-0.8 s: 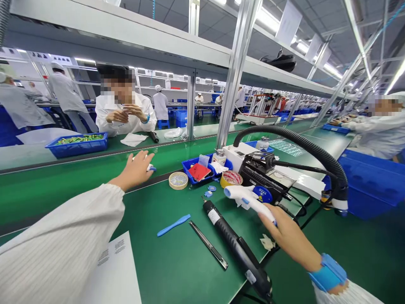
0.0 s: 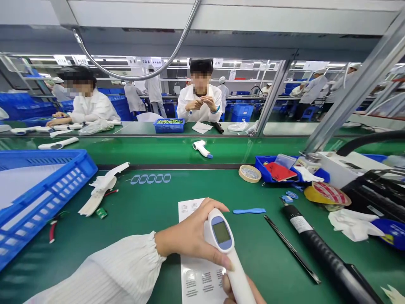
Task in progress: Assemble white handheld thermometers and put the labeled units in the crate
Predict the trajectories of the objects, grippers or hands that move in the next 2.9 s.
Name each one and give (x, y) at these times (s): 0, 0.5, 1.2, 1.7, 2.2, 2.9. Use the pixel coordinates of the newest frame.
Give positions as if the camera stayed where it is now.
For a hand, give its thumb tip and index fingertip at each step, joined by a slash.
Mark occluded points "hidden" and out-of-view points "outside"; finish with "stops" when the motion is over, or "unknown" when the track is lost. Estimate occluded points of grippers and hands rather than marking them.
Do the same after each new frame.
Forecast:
white handheld thermometer: (228, 252) (224, 247) (211, 245) (189, 221) (187, 219) (188, 224)
black utility knife: (291, 248) (291, 248) (291, 248) (281, 239) (287, 171) (276, 172)
blue plastic pry tool: (249, 211) (249, 211) (249, 211) (249, 211) (249, 211) (233, 235)
left hand: (229, 272)/(230, 211) (227, 258)/(222, 217) (214, 267)/(221, 217) (205, 243)/(223, 233) (212, 250)/(226, 243) (214, 252)/(217, 235)

